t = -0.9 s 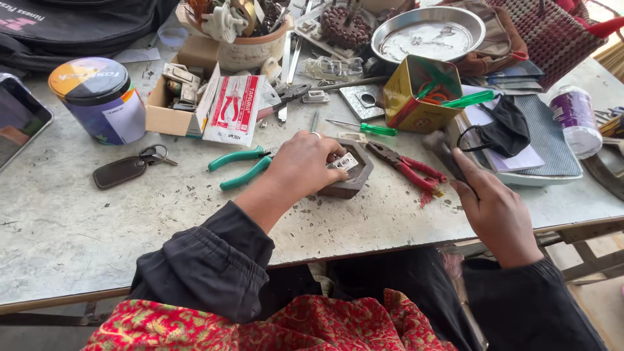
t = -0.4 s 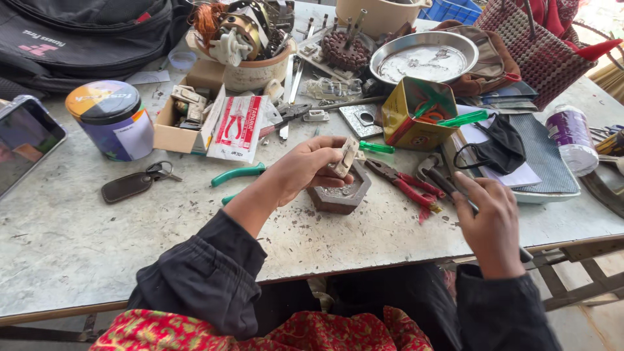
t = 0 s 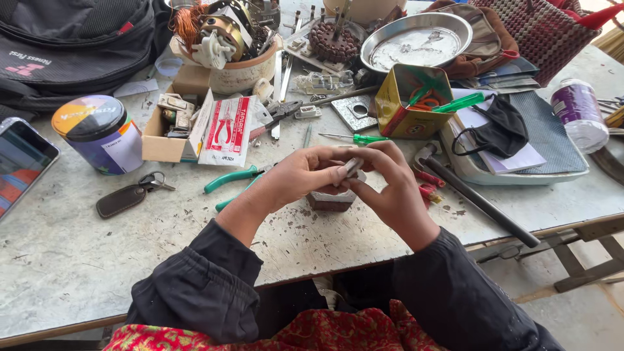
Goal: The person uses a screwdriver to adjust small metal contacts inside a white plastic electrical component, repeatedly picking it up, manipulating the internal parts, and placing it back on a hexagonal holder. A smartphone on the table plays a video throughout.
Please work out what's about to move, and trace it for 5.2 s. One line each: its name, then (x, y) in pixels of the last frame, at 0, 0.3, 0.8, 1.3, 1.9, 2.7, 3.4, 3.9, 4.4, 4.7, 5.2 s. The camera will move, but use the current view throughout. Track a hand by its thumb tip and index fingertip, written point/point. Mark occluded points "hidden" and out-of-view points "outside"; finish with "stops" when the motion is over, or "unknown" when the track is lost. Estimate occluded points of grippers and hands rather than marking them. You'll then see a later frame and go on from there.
white plastic electrical switch: (351, 168) (331, 146) (282, 128) (263, 124) (270, 128) (270, 131) (265, 130) (258, 129) (277, 139) (268, 131) (277, 129)
small green-handled screwdriver: (357, 138) (354, 137) (349, 135) (306, 142) (310, 145) (311, 151) (298, 151) (302, 149) (306, 152) (305, 149) (301, 154)
left hand: (343, 169)/(356, 155) (321, 149)/(331, 133) (277, 122)/(296, 113) (255, 108)/(278, 98) (264, 116)/(286, 104) (266, 111)/(281, 108) (248, 105)/(263, 111) (243, 101)/(262, 103) (262, 106)/(294, 110) (255, 101)/(281, 100) (268, 105)/(282, 91)
right hand: (348, 182)/(351, 147) (348, 149)/(343, 125) (355, 141)/(353, 130) (335, 165)/(308, 131) (335, 169)/(309, 139) (334, 174)/(309, 144) (324, 176)/(299, 142) (323, 171)/(305, 141) (328, 174)/(304, 145) (330, 173)/(309, 142) (327, 181)/(304, 146)

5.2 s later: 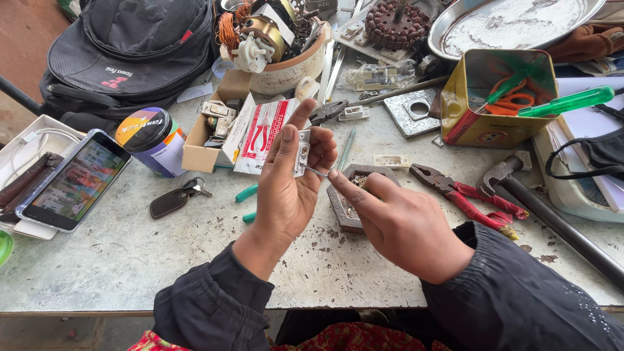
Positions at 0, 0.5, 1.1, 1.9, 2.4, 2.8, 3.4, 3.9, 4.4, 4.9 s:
white plastic electrical switch: (301, 153) (301, 157) (302, 156) (258, 144) (290, 151) (328, 166) (331, 169) (297, 172) (302, 178) hidden
small green-handled screwdriver: (332, 178) (345, 198) (346, 195) (342, 181) (362, 177) (365, 181) (368, 181) (359, 199) (347, 195) (369, 209)
left hand: (287, 129)/(311, 106) (292, 139)/(302, 108) (290, 144)/(313, 116) (225, 121)/(259, 102) (274, 136)/(301, 117) (326, 155)/(326, 143) (326, 164)/(331, 126) (277, 137)/(321, 133) (293, 148)/(325, 141) (314, 158)/(339, 152)
right hand: (362, 213)/(331, 173) (348, 210)/(328, 172) (352, 207)/(331, 172) (358, 211)/(337, 173) (366, 198)/(357, 172) (351, 208)/(358, 177) (357, 194)/(356, 164) (361, 209)/(349, 191) (358, 212)/(345, 192) (373, 205)/(355, 212)

